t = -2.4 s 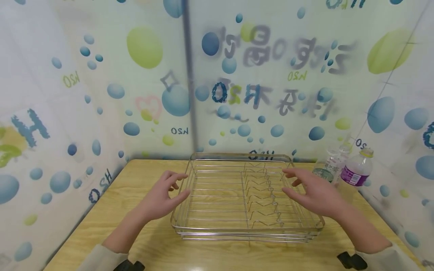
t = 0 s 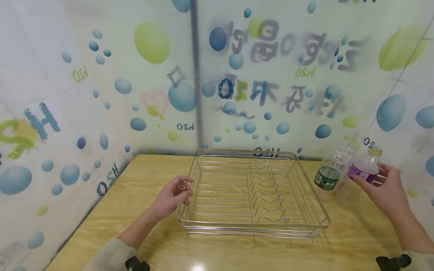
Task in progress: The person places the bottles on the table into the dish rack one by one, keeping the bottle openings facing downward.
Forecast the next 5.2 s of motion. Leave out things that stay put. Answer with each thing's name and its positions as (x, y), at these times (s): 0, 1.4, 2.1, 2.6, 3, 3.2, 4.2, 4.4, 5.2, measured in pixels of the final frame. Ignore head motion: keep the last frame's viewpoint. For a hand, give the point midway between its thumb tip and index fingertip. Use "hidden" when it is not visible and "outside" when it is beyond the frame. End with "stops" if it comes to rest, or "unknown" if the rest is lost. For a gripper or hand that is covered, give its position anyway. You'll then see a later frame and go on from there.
clear bottle with purple label: (360, 178) (366, 173) (357, 167) (337, 163) (319, 160) (311, 159) (279, 167) (273, 170) (263, 184)
left hand: (188, 187) (188, 187) (188, 187) (188, 187) (189, 187) (189, 188) (194, 175) (204, 171) (239, 182)
right hand: (366, 170) (365, 171) (354, 163) (332, 158) (311, 157) (303, 157) (273, 168) (268, 171) (256, 184)

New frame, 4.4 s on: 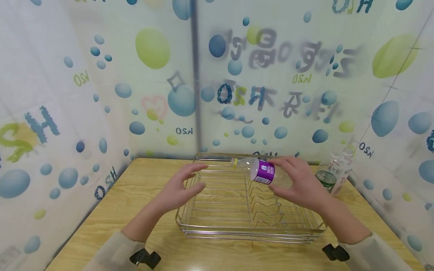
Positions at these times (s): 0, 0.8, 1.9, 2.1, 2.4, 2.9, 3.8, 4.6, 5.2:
clear bottle with purple label: (271, 174) (261, 187) (249, 183) (247, 180) (247, 178) (250, 176) (248, 170) (243, 168) (243, 169)
left hand: (203, 175) (237, 186) (223, 189) (221, 187) (222, 187) (230, 185) (235, 182) (236, 175) (235, 176)
right hand: (266, 175) (254, 187) (268, 175) (270, 172) (271, 166) (265, 158) (259, 150) (243, 165) (240, 167)

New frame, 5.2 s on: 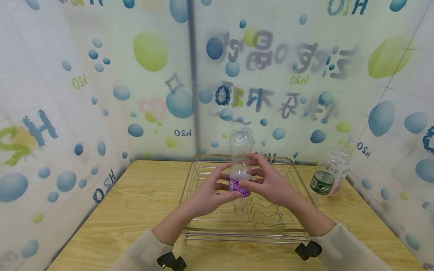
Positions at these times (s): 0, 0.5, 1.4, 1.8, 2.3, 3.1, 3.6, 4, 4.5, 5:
clear bottle with purple label: (241, 169) (243, 170) (246, 170) (241, 163) (230, 145) (216, 143) (210, 153) (204, 158) stops
left hand: (234, 177) (214, 181) (184, 196) stops
right hand: (238, 168) (241, 168) (243, 169) (239, 160) (228, 141) (214, 139) (208, 150) (202, 155) (202, 157) (203, 161)

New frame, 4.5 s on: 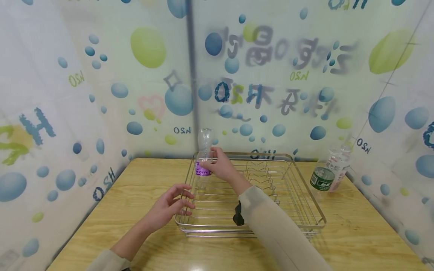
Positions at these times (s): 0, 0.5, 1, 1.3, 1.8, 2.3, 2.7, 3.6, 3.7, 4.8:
right hand: (202, 155) (203, 158) (201, 159) (202, 159) (203, 158) (202, 147) (204, 137) (314, 140) (332, 142) (345, 155)

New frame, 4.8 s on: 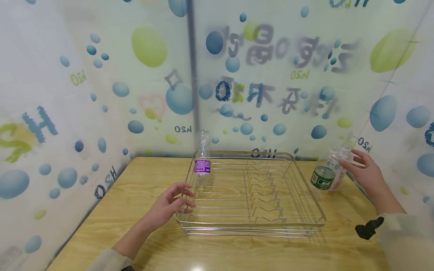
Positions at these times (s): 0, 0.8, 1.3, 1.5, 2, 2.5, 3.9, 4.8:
pink and white peach tea bottle: (339, 166) (345, 167) (371, 168) (374, 169) hidden hidden (260, 174) (254, 178)
left hand: (186, 193) (186, 193) (186, 193) (186, 193) (186, 193) (186, 193) (186, 190) (231, 172)
right hand: (346, 154) (352, 155) (375, 149) (376, 148) (357, 145) (335, 146) (254, 159) (243, 172)

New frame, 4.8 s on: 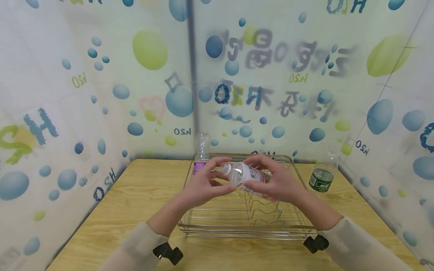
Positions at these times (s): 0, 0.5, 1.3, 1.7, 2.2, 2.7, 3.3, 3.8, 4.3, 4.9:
pink and white peach tea bottle: (252, 179) (245, 178) (240, 176) (240, 177) (239, 177) (241, 175) (239, 171) (239, 171) (240, 172) (243, 172)
left hand: (230, 174) (231, 180) (216, 181) (222, 180) (228, 182) (229, 184) (230, 176) (231, 177) (222, 178) (183, 180)
right hand: (242, 174) (241, 178) (255, 174) (254, 174) (250, 170) (244, 160) (240, 163) (238, 164) (238, 165) (241, 165)

